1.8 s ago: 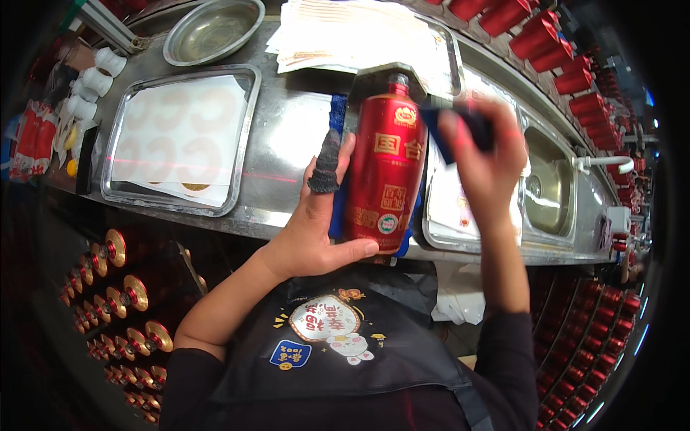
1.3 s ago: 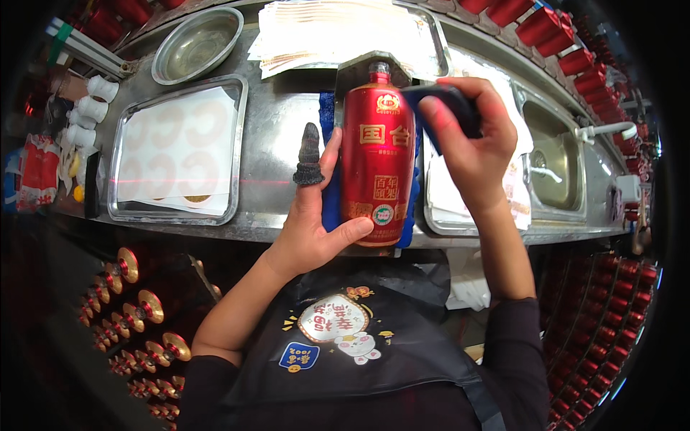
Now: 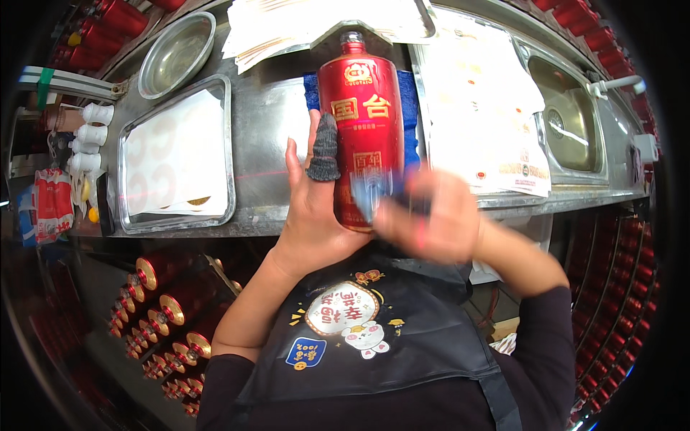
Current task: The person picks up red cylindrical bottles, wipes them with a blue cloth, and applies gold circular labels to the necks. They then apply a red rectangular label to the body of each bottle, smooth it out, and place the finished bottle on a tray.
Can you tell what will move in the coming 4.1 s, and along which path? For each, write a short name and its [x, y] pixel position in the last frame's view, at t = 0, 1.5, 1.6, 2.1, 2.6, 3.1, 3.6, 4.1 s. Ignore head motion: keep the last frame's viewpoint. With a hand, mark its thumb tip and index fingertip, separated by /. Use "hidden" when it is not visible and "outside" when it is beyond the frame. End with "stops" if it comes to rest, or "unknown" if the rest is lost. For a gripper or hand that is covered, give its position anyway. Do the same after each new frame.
dark blue scraper: [383, 194] [353, 231] [429, 221] [440, 215] [421, 215] [421, 216] [414, 217] [414, 174]
left hand: [390, 223]/[354, 128] [381, 209]/[335, 129] [384, 209]/[331, 126] [388, 203]/[348, 132] [379, 213]/[329, 128] [377, 224]/[363, 172] [393, 221]/[355, 137] [371, 228]/[334, 142]
right hand: [384, 186]/[380, 181] [365, 231]/[358, 216] [397, 207]/[409, 195] [396, 215]/[405, 200] [404, 236]/[403, 224] [412, 221]/[420, 207] [397, 178]/[395, 168] [404, 202]/[409, 192]

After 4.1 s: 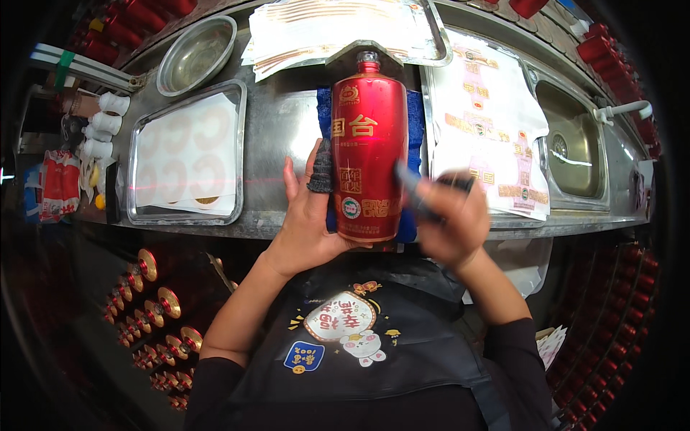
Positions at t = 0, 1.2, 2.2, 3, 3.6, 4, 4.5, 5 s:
red bottle with gold labels: [369, 153] [374, 205] [308, 412] hidden hidden hidden hidden hidden
plain red bottle: hidden hidden hidden outside outside [190, 27] [202, 123] [265, 131]
dark blue scraper: [415, 192] hidden hidden hidden [472, 230] [442, 221] hidden hidden
left hand: [371, 241]/[342, 155] [306, 122]/[295, 113] [301, 422]/[305, 427] [164, 258]/[152, 253] outside [134, 20]/[160, 15] [222, 111]/[201, 67] [278, 182]/[231, 109]
right hand: [405, 219]/[410, 208] [417, 264]/[411, 186] [302, 295]/[252, 303] [387, 245]/[354, 215] [475, 192]/[483, 169] [424, 177]/[424, 141] [289, 157]/[297, 85] [280, 183]/[296, 104]

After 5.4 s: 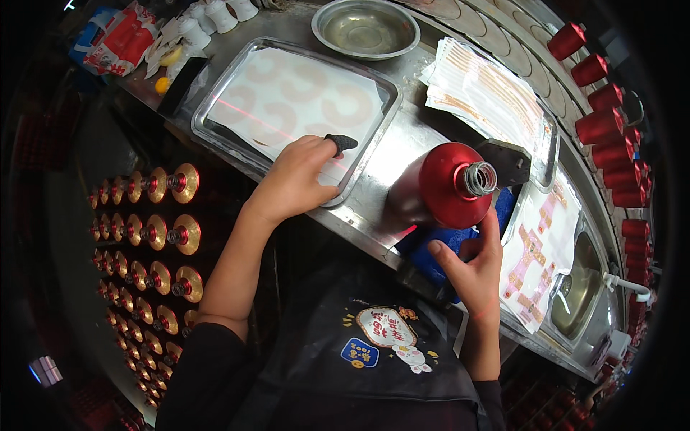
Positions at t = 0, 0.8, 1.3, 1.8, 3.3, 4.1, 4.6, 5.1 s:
dark blue scraper: hidden [461, 294] [458, 298] [457, 295] [494, 145] hidden hidden [541, 284]
translucent white cover sheet: [296, 106] [296, 106] [296, 106] [308, 102] hidden [501, 380] hidden hidden
left hand: [328, 179]/[339, 150] [332, 173]/[334, 168] [329, 163]/[337, 153] [336, 175]/[341, 167] unknown
right hand: [434, 243]/[466, 196] [459, 248]/[480, 203] [459, 248]/[478, 209] [458, 246]/[476, 210] [489, 96]/[510, 63] [506, 381]/[505, 382] [542, 362]/[545, 362] [568, 264]/[588, 250]

